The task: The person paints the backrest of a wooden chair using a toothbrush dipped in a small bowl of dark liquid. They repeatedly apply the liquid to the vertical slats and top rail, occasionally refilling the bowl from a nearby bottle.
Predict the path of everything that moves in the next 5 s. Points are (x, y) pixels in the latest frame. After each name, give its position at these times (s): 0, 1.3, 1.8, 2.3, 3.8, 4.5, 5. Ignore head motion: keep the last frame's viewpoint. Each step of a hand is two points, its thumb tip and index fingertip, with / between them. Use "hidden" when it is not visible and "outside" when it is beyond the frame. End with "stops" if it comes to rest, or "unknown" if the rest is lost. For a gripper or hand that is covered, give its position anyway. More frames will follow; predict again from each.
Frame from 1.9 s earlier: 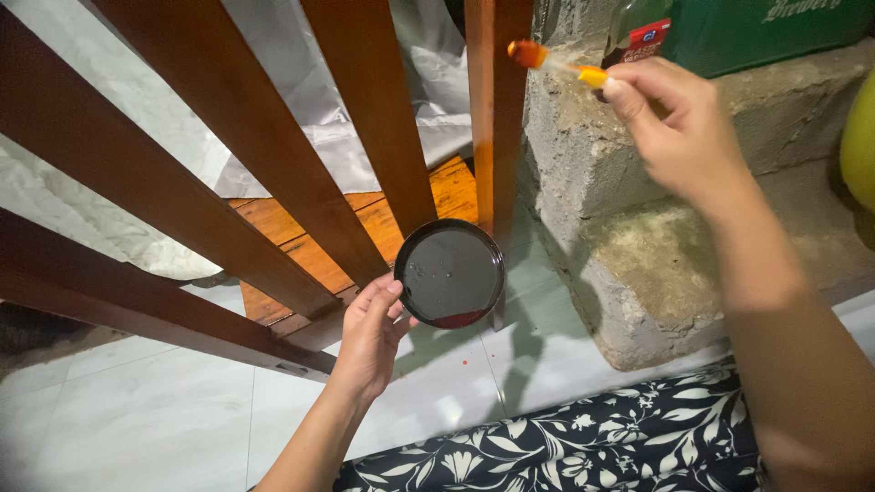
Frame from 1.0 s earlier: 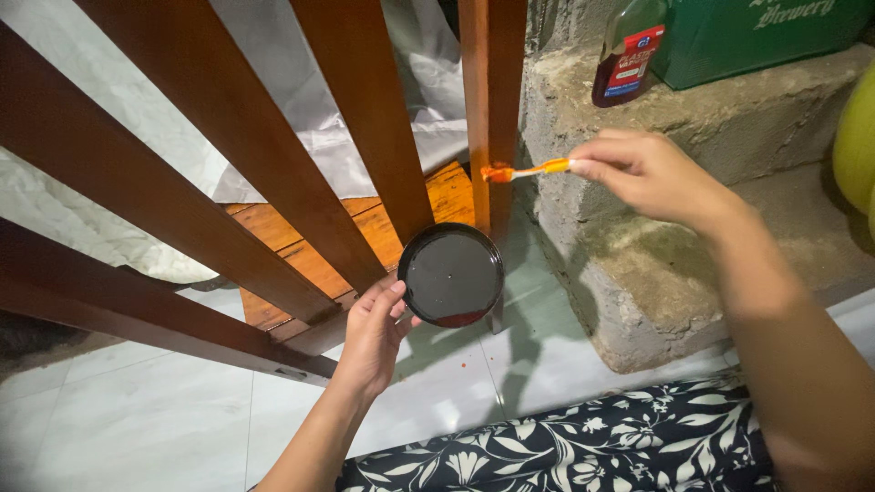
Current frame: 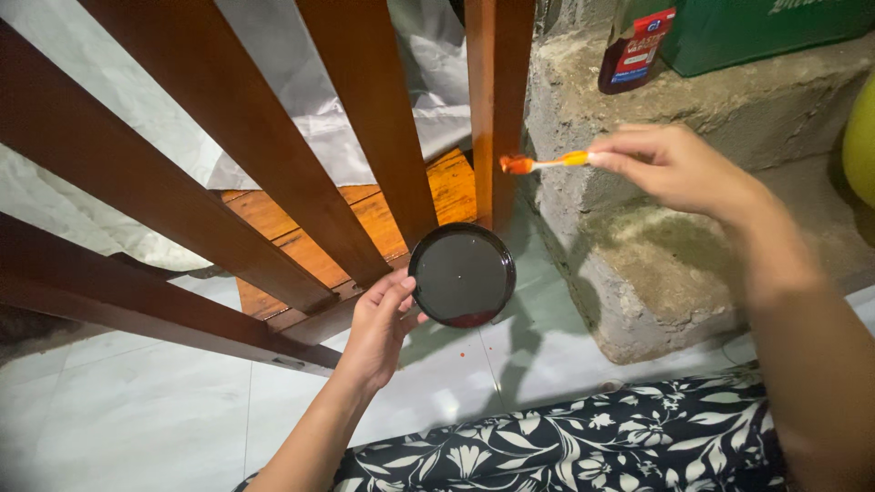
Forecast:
orange and white toothbrush: (566, 160) (522, 286) (528, 260) (571, 164) (560, 136) (560, 140) (549, 161)
shallow round black bowl: (462, 275) (460, 266) (459, 263) (461, 265) (482, 276) stops
left hand: (410, 281)/(420, 271) (410, 282)/(413, 265) (405, 277)/(416, 266) (405, 277)/(417, 269) (430, 281)/(439, 278) stops
right hand: (598, 164)/(584, 152) (543, 283)/(550, 277) (545, 260)/(559, 248) (599, 169)/(607, 168) (592, 141)/(605, 140) (585, 146)/(598, 146) (570, 167)/(578, 163)

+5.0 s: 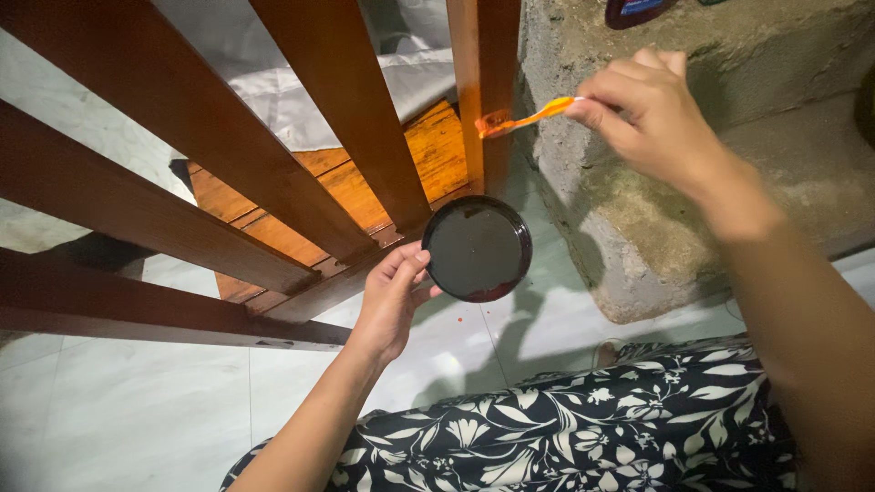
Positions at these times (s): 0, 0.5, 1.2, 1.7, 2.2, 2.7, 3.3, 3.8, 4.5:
orange and white toothbrush: (547, 111) (540, 133) (564, 96) (568, 86) (555, 128) (559, 99) (545, 137) (551, 108) (531, 224)
shallow round black bowl: (476, 249) (473, 247) (470, 246) (471, 248) (476, 255) (496, 275) (499, 277) (488, 269) (476, 257)
left hand: (422, 254)/(433, 248) (420, 253)/(431, 248) (419, 253)/(430, 249) (418, 256)/(427, 250) (427, 258)/(435, 254) (444, 272)/(451, 271) (447, 274)/(454, 276) (438, 270)/(448, 264) (424, 262)/(434, 255)
right hand: (570, 116)/(579, 112) (563, 140)/(571, 133) (592, 98)/(602, 105) (591, 92)/(599, 98) (583, 131)/(591, 125) (583, 103)/(597, 103) (571, 143)/(580, 134) (577, 114)/(583, 113) (549, 220)/(560, 221)

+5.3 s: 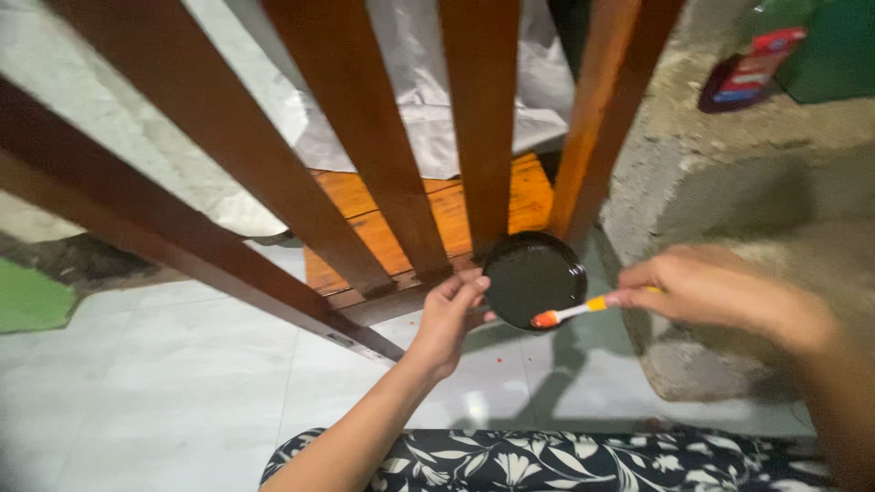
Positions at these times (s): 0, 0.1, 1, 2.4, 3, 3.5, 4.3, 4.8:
orange and white toothbrush: (592, 305) (595, 291) (606, 301) (626, 219) (624, 205) (616, 232) (626, 211) (607, 233)
shallow round black bowl: (533, 280) (532, 281) (536, 283) (534, 284) (536, 301) (530, 302) (519, 300) (521, 301)
left hand: (482, 282)/(491, 277) (482, 281)/(491, 277) (487, 285)/(491, 272) (485, 284)/(491, 277) (490, 295)/(496, 291) (484, 296)/(491, 292) (476, 296)/(483, 293) (477, 296)/(484, 294)
right hand: (615, 305)/(631, 302) (619, 293)/(629, 287) (627, 300)/(657, 303) (653, 227)/(663, 219) (648, 215)/(658, 208) (635, 239)/(650, 235) (649, 220)/(658, 219) (624, 241)/(642, 241)

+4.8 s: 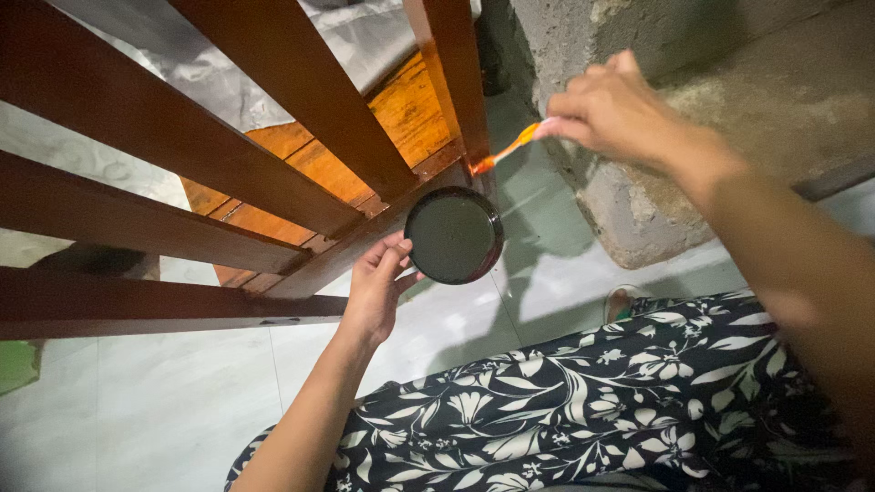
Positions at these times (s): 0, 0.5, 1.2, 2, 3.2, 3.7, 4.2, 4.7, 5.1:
orange and white toothbrush: (524, 137) (527, 140) (527, 115) (522, 134) (534, 86) (586, 108) (620, 123) (659, 98) (671, 85)
shallow round black bowl: (453, 235) (457, 237) (461, 238) (462, 236) (459, 234) (483, 236) (586, 177) (607, 155) (613, 157)
left hand: (404, 243)/(414, 238) (409, 244)/(418, 241) (414, 245)/(422, 242) (414, 244)/(422, 241) (411, 242)/(423, 237) (429, 242)/(439, 235) (540, 188)/(546, 187) (572, 160)/(559, 156) (577, 163)/(565, 162)
right hand: (541, 142)/(563, 136) (550, 143)/(567, 140) (549, 118)/(567, 107) (538, 138)/(561, 127) (559, 84)/(574, 83) outside/(670, 0) (664, 124)/(657, 121) (688, 116)/(685, 120) (699, 105)/(692, 111)

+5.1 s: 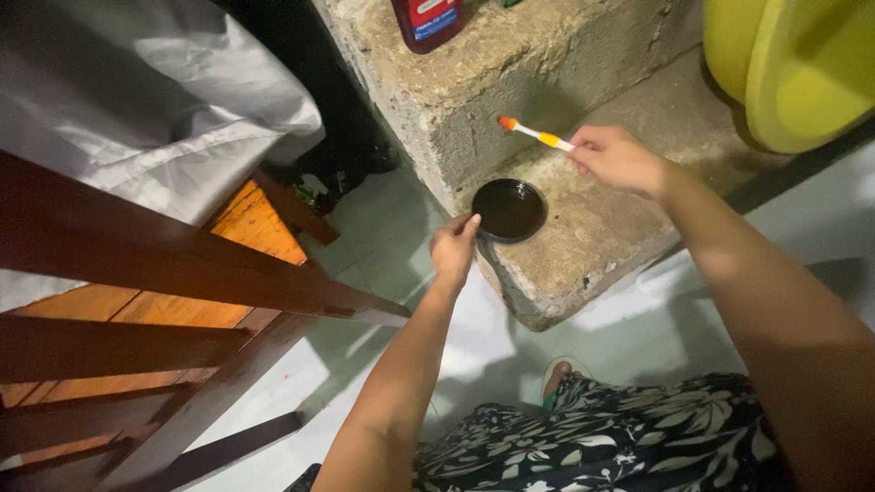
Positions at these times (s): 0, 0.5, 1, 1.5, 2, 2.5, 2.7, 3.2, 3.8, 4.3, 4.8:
orange and white toothbrush: (543, 137) (579, 74) (594, 59) (576, 34) (448, 121) (413, 117) (416, 129) (449, 120) (477, 128) (481, 142) (490, 148)
glass varnish bottle with red label: (429, 18) (429, 18) outside (444, 89) (458, 211) (447, 233) (453, 237) (457, 212) (481, 255) (479, 238) (481, 238)
left hand: (477, 218)/(469, 216) (439, 35)/(356, 24) outside (461, 100)/(423, 71) (470, 232)/(437, 221) (462, 234)/(429, 212) (468, 237)/(436, 210) (474, 238)/(438, 213) (486, 270)/(459, 241) stops
right hand: (571, 154)/(568, 158) (580, 108)/(589, 116) (591, 90)/(601, 100) (558, 63)/(569, 86) (460, 151)/(490, 149) (442, 143)/(470, 145) (446, 156)/(470, 144) (456, 140)/(489, 148) (477, 156)/(497, 156) (497, 177)/(530, 172) (507, 186)/(533, 177)

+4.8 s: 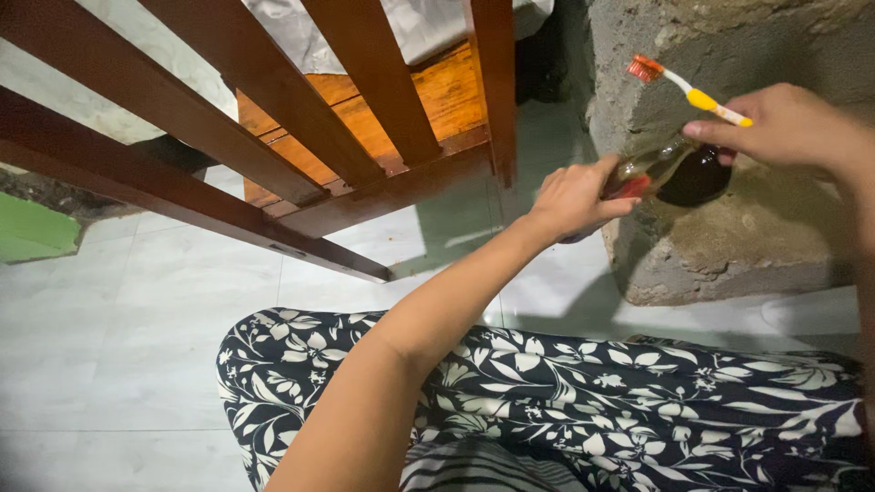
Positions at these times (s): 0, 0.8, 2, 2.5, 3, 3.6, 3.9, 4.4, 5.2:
orange and white toothbrush: (693, 93) (748, 53) (762, 80) (754, 84) (750, 86) (744, 90) (743, 92) (739, 96) (733, 102)
glass varnish bottle with red label: (636, 179) (607, 187) (594, 196) (597, 196) (603, 193) (604, 188) (605, 188) (608, 186) (610, 182)
left hand: (637, 206)/(618, 172) (608, 207)/(597, 176) (593, 210)/(584, 189) (596, 212)/(583, 188) (595, 211)/(585, 190) (597, 209)/(587, 188) (596, 210)/(587, 186) (598, 210)/(589, 188) (602, 203)/(593, 185)
right hand: (694, 136)/(718, 141) (737, 118)/(744, 117) (754, 137)/(772, 127) (748, 140)/(767, 129) (748, 142)/(767, 131) (746, 145)/(767, 133) (743, 148)/(764, 136) (742, 151)/(763, 137) (740, 156)/(759, 140)

